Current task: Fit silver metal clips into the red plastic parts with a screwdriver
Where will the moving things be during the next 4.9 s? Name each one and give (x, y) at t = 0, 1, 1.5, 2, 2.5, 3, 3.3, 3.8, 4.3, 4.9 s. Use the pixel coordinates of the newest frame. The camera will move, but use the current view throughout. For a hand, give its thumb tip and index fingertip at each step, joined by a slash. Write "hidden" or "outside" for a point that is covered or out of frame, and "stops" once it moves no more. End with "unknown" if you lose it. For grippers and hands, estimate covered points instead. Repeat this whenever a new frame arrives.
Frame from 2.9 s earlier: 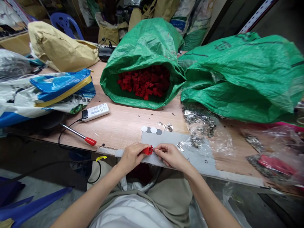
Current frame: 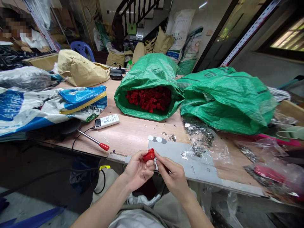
red plastic part: hidden hidden (154, 113) (148, 144) (147, 144) (147, 144) (146, 145) (154, 152) (156, 157) (156, 155)
small yellow-handled screwdriver: (162, 165) (170, 157) (172, 154) (169, 134) (171, 144) (169, 147) (170, 147) (171, 153) (169, 154) (171, 161)
left hand: (149, 151)/(149, 157) (159, 112)/(156, 108) (154, 111)/(152, 109) (146, 143)/(145, 138) (145, 143)/(145, 139) (145, 143)/(146, 139) (145, 143)/(145, 139) (157, 157)/(155, 150) (158, 159)/(161, 155) (157, 158)/(158, 153)

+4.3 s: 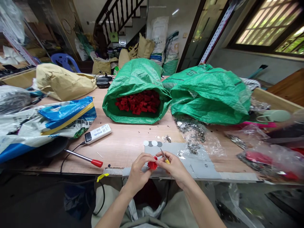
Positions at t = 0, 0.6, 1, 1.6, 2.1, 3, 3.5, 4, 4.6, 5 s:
red plastic part: (152, 164) (152, 162) (156, 166) (156, 170) (153, 164) stops
small yellow-handled screwdriver: (166, 158) (168, 166) (168, 162) (168, 169) (179, 160) (184, 148) (175, 152) (164, 159) stops
left hand: (154, 166)/(157, 161) (154, 165)/(154, 160) (155, 167)/(162, 165) (155, 174)/(155, 171) (153, 167)/(153, 164) (153, 167)/(154, 161) stops
right hand: (154, 161)/(157, 156) (159, 158)/(160, 162) (159, 159)/(163, 166) (161, 168)/(162, 171) (170, 158)/(168, 158) (182, 153)/(180, 154) (167, 153)/(169, 156) (157, 161)/(160, 164) (155, 159)/(157, 162) (155, 160)/(157, 164)

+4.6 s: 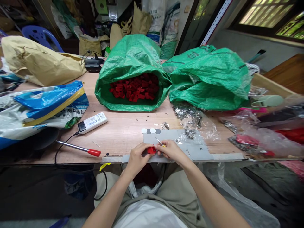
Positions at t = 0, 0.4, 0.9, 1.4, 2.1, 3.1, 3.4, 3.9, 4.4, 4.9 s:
red plastic part: (151, 151) (151, 151) (152, 151) (153, 151) (153, 151) (154, 151) (154, 151) (154, 151) (154, 150) (146, 157)
small yellow-handled screwdriver: (162, 144) (163, 146) (164, 151) (162, 150) (162, 149) (162, 149) (162, 149) (162, 149) (162, 149) (164, 168)
left hand: (151, 153)/(155, 147) (151, 153)/(154, 147) (152, 153)/(157, 147) (153, 153)/(157, 147) (152, 153)/(158, 146) (153, 153)/(158, 146) (154, 153)/(158, 147) (153, 153)/(158, 147) (155, 153)/(157, 145) (143, 151)/(149, 155)
right hand: (155, 145)/(156, 149) (154, 146)/(157, 150) (162, 151)/(161, 154) (160, 149)/(159, 151) (159, 149)/(161, 151) (157, 150)/(160, 151) (158, 150)/(161, 152) (157, 151)/(161, 152) (156, 150)/(160, 152) (158, 168)/(151, 152)

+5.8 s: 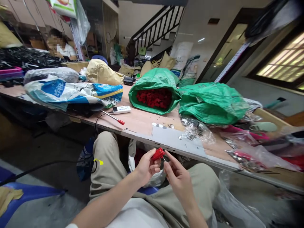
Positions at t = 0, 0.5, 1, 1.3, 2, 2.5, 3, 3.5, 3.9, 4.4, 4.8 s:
red plastic part: hidden hidden hidden hidden (166, 119) (160, 126) (162, 127) stops
small yellow-handled screwdriver: (167, 164) (166, 155) (178, 141) (174, 136) (176, 135) (171, 127) (170, 124) (172, 121) (173, 121) (174, 125) (173, 124)
left hand: (156, 148)/(158, 156) (158, 145)/(155, 152) (165, 143)/(164, 146) (157, 102)/(156, 100) (167, 120)/(168, 116) (162, 128)/(163, 125) (164, 130)/(165, 125) (163, 130)/(163, 125) (164, 128)/(163, 124) (166, 131)/(165, 126) (165, 129)/(166, 125)
right hand: (166, 163)/(164, 151) (166, 152)/(162, 149) (175, 137)/(174, 135) (172, 133)/(169, 131) (172, 131)/(170, 131) (168, 126)/(166, 126) (166, 124)/(165, 125) (168, 120)/(168, 121) (168, 118)/(169, 117) (169, 121)/(169, 120) (169, 120)/(168, 121)

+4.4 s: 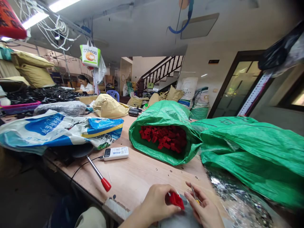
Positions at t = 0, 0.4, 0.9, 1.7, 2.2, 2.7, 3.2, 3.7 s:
red plastic part: (176, 201) (176, 198) (170, 193) (171, 198) (169, 194) (170, 193) (175, 199) (168, 192)
small yellow-handled screwdriver: (196, 199) (195, 197) (192, 198) (188, 201) (185, 203) (186, 201) (188, 207) outside
left hand: (183, 213)/(179, 197) (180, 209)/(182, 196) (176, 201)/(172, 190) (177, 203)/(174, 197) (174, 199)/(173, 192) (174, 200)/(172, 189) (172, 201)/(179, 199) (171, 197)/(168, 188)
right hand: (185, 189)/(185, 181) (185, 190)/(183, 184) (184, 191)/(184, 184) (178, 190)/(179, 187) (174, 191)/(177, 193) (177, 190)/(175, 197) (178, 198)/(176, 200) outside

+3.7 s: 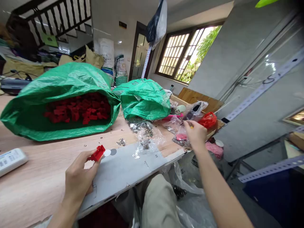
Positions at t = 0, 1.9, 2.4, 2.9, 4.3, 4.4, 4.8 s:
red plastic part: (97, 154) hidden (103, 157) (104, 155) (98, 153) (99, 155) (95, 156)
small yellow-handled screwdriver: (190, 125) hidden hidden hidden (119, 143) (118, 144) (114, 148)
right hand: (185, 121)/(185, 122) (192, 133)/(194, 131) (193, 132)/(195, 132) unknown

